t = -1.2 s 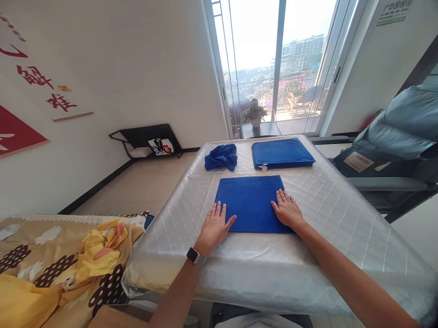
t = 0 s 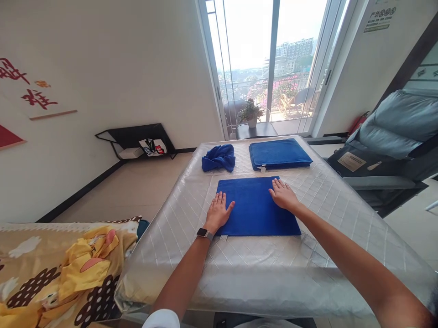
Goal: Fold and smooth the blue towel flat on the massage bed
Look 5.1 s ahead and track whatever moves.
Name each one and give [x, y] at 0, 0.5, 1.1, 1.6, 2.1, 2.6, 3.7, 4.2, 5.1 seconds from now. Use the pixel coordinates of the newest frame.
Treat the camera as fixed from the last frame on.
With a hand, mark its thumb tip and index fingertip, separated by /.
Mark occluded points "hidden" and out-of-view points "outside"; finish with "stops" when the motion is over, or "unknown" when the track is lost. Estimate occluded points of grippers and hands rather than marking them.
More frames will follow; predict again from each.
left hand: [234, 203]/[225, 194] [233, 200]/[225, 192] [260, 186]/[256, 180] [232, 186]/[226, 180] [233, 186]/[226, 180] [271, 183]/[264, 177] [234, 184]/[226, 179] [250, 182]/[243, 176] [234, 192]/[226, 185]

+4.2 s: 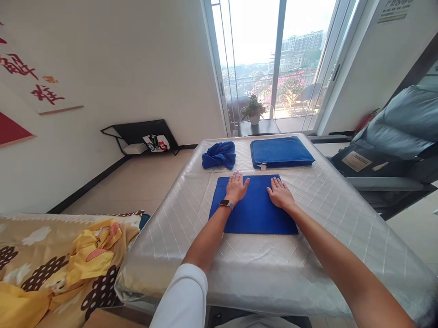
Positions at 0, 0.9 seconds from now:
left hand: [249, 180]/[242, 174] [233, 189]/[225, 183]

